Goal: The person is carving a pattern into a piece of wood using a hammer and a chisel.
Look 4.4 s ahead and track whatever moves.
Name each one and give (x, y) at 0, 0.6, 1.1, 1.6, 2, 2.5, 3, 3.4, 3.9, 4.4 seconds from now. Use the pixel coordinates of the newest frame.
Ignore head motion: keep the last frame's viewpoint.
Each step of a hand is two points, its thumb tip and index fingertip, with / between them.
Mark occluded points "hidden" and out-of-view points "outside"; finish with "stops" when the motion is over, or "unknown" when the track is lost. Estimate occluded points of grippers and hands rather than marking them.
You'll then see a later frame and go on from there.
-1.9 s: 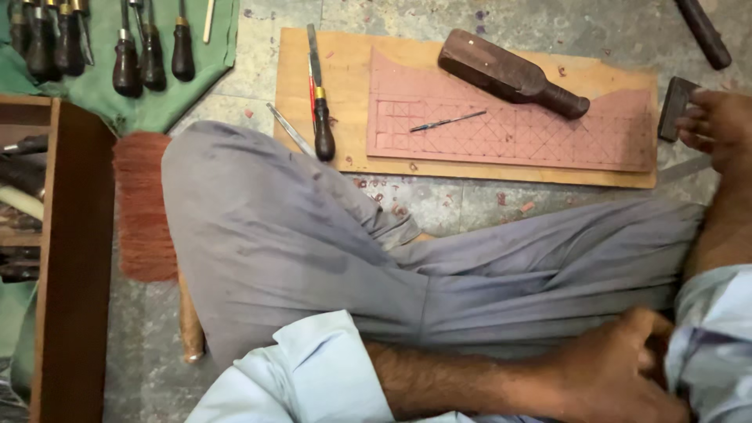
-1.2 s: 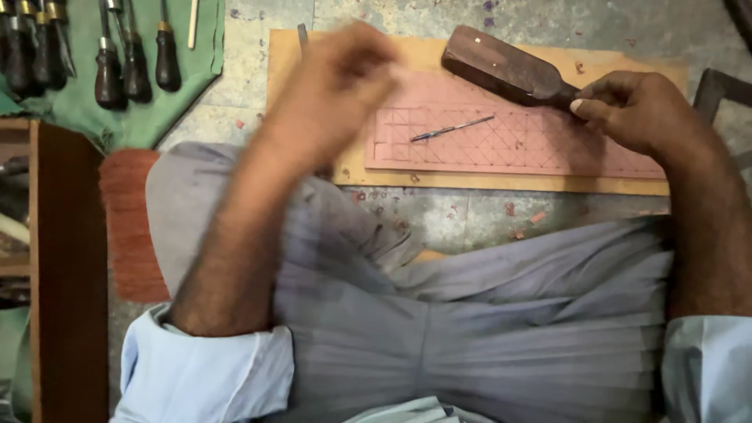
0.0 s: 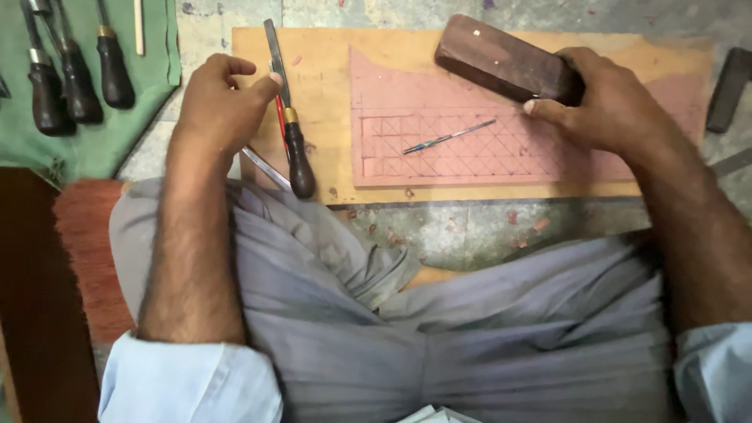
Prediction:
thin metal chisel: (449, 136) (449, 136) (449, 136) (449, 136) (449, 136) (449, 136) (462, 155) (467, 152) (466, 142) (470, 120)
bunch of tools: dark-handled file, red pen and steel blade: (289, 119) (289, 119) (289, 119) (289, 119) (289, 119) (289, 119) (292, 128) (288, 126) (281, 120) (266, 122)
left hand: (276, 81)/(247, 69) (288, 94)/(246, 70) (289, 94)/(250, 77) (234, 88)/(198, 74) (246, 149)/(234, 147) (233, 120)/(227, 112) (283, 103)/(264, 83) (301, 129)/(271, 85) (333, 110)/(317, 55) (254, 133)/(226, 123)
right hand: (532, 112)/(558, 65) (531, 117)/(558, 63) (529, 115)/(554, 70) (520, 112)/(544, 72) (517, 110)/(541, 71) (510, 103)/(520, 69) (491, 153)/(484, 148) (489, 156)/(481, 139) (479, 168)/(492, 165) (476, 144)/(485, 138)

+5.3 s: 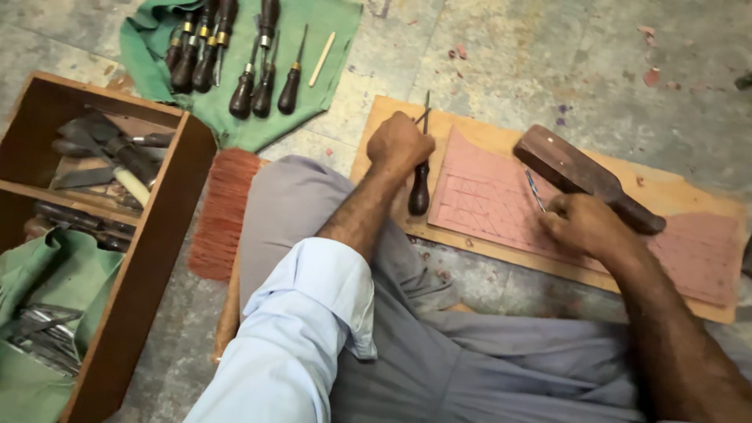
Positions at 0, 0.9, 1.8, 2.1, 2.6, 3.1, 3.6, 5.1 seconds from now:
dark wooden mallet: (583, 176) (583, 176) (583, 176) (583, 176) (582, 174) (707, 234) (708, 247) (671, 175)
thin metal chisel: (539, 202) (542, 198) (527, 200) (528, 204) (468, 106) (467, 112) (307, 52) (455, 150)
bunch of tools: dark-handled file, red pen and steel blade: (422, 155) hidden (343, 89) stops
left hand: (426, 140)/(411, 134) (339, 75)/(331, 66) (468, 154)/(475, 134) (509, 208)/(512, 206) (466, 120)/(458, 123) (461, 123)/(452, 127) (331, 92)/(325, 77) (466, 175)/(447, 157)
right hand: (543, 217)/(550, 212) (551, 214)/(552, 213) (545, 210)/(543, 215) (543, 206)/(546, 224) (572, 198)/(603, 176) (683, 255)/(711, 258) (676, 264)/(708, 264) (652, 199)/(697, 185)

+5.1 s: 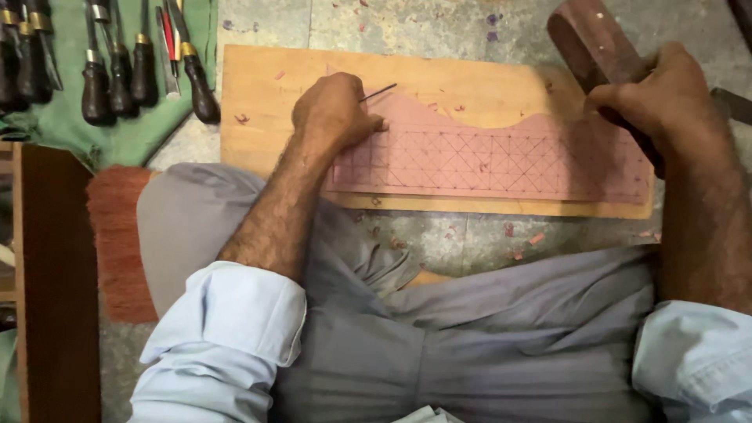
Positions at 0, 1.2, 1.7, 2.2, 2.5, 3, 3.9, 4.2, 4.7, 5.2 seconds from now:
dark wooden mallet: (613, 71) (513, 40) (512, 45) (524, 40) (519, 40) (518, 43) (516, 45) (523, 41) (524, 40) (515, 41)
thin metal chisel: (367, 98) (406, 83) (402, 81) (411, 85) (413, 84) (413, 82) (408, 86) stops
left hand: (385, 126)/(358, 110) (409, 102)/(413, 89) (405, 101)/(409, 85) (409, 106)/(411, 98) (411, 106)/(412, 98) (408, 104)/(409, 99) (404, 105)/(407, 102) stops
right hand: (597, 105)/(643, 77) (501, 79)/(520, 2) (505, 83)/(521, 14) (500, 73)/(523, 9) (506, 70)/(515, 15) (511, 71)/(526, 16) (502, 73)/(522, 14) (497, 68)/(521, 9) (502, 68)/(527, 7) (503, 76)/(516, 8)

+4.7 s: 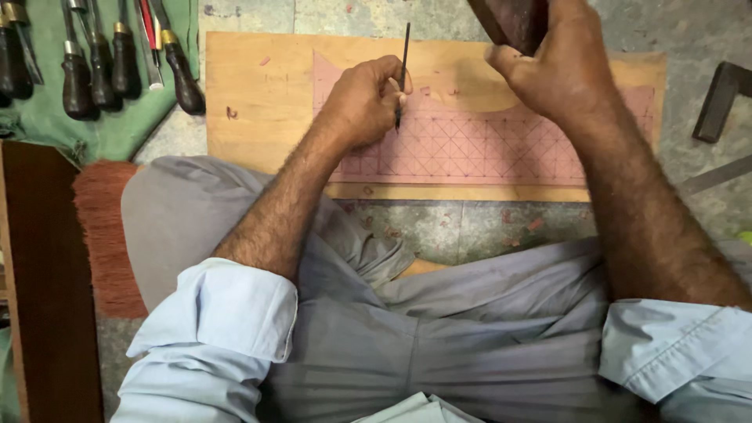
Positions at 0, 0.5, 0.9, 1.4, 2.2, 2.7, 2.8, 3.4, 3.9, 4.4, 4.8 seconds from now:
dark wooden mallet: (526, 21) (517, 23) (521, 24) (524, 23) (506, 33) (510, 31) (517, 26) (519, 29) (521, 29) (520, 24) (511, 30)
thin metal chisel: (403, 75) (403, 79) (403, 82) (404, 83) (405, 91) (406, 91) (404, 89) (391, 74) (400, 85) (402, 83) (391, 74)
left hand: (396, 89)/(402, 94) (396, 93)/(400, 96) (396, 96)/(400, 100) (398, 97)/(402, 100) (399, 107)/(401, 104) (401, 104)/(402, 105) (400, 103)/(403, 105) (389, 89)/(399, 87) (392, 107)/(404, 101) (398, 108)/(403, 106) (395, 100)/(396, 94)
right hand: (503, 53)/outside (504, 61)/outside (498, 59)/outside (500, 55)/outside (505, 69)/outside (510, 65)/outside (500, 63)/outside (513, 66)/outside (505, 65)/(524, 4) (509, 68)/(516, 4) (509, 66)/(516, 1)

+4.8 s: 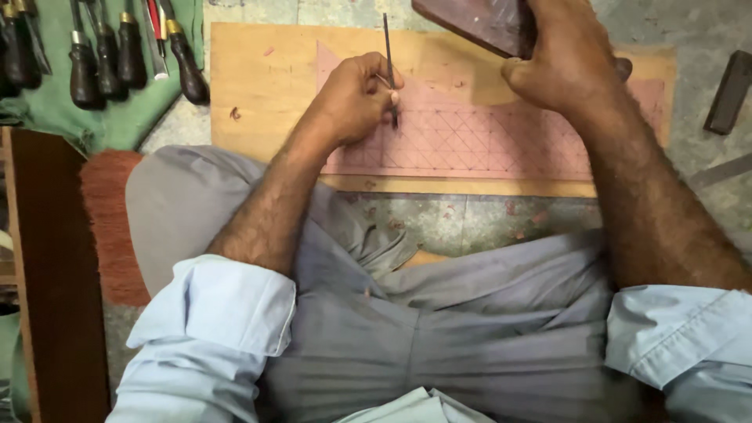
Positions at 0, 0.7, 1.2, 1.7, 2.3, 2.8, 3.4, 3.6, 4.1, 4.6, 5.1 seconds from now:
dark wooden mallet: (510, 26) (510, 19) (500, 27) (512, 22) (524, 25) (531, 32) (507, 27) (497, 29) (498, 29) (500, 36) (514, 27)
thin metal chisel: (390, 71) (399, 81) (398, 81) (401, 86) (405, 73) (402, 80) (404, 86) (402, 89) (402, 95) (385, 77) (400, 87)
left hand: (395, 96)/(395, 91) (395, 107)/(397, 106) (396, 105)/(401, 104) (397, 107)/(404, 108) (395, 94)/(403, 90) (395, 103)/(403, 99) (399, 111)/(406, 109) (398, 108)/(404, 113) (397, 116)/(404, 118) (389, 100)/(393, 95) (395, 110)/(402, 110)
right hand: (508, 62)/outside (496, 53)/outside (494, 61)/outside (503, 56)/(515, 2) (498, 59)/(518, 9) (490, 30)/(513, 23) (481, 59)/(504, 2) (482, 65)/(498, 1) (490, 63)/(504, 5) (493, 71)/(502, 11) (494, 61)/(515, 12)

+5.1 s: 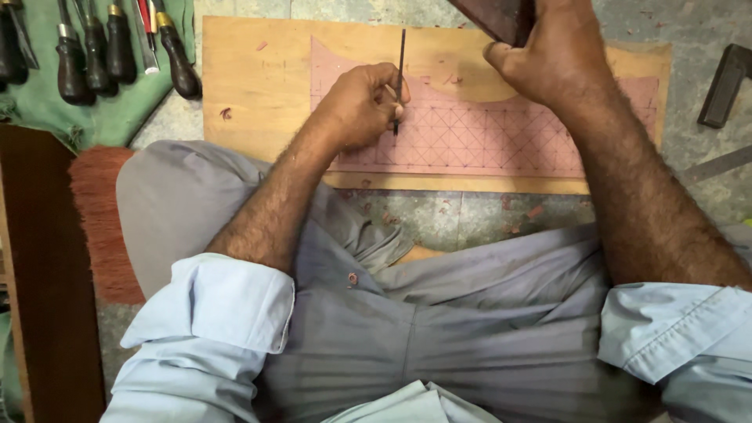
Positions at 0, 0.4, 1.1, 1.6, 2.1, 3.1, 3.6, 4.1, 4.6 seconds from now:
dark wooden mallet: (515, 19) (500, 19) (493, 25) (494, 23) (495, 26) (504, 29) (502, 28) (499, 31) (491, 37)
thin metal chisel: (399, 81) (399, 87) (398, 93) (400, 93) (400, 95) (402, 99) (402, 101) (402, 103) (401, 107)
left hand: (394, 105)/(401, 105) (397, 112)/(399, 110) (392, 114)/(400, 117) (395, 108)/(400, 116) (396, 119)/(400, 121) (396, 121)/(400, 127) (397, 121)/(401, 130) (396, 127)/(403, 131) (394, 128)/(400, 134)
right hand: (495, 54)/(516, 3) (489, 50)/outside (486, 57)/outside (489, 57)/outside (490, 58)/outside (487, 65)/outside (491, 63)/outside (483, 71)/outside (488, 70)/outside

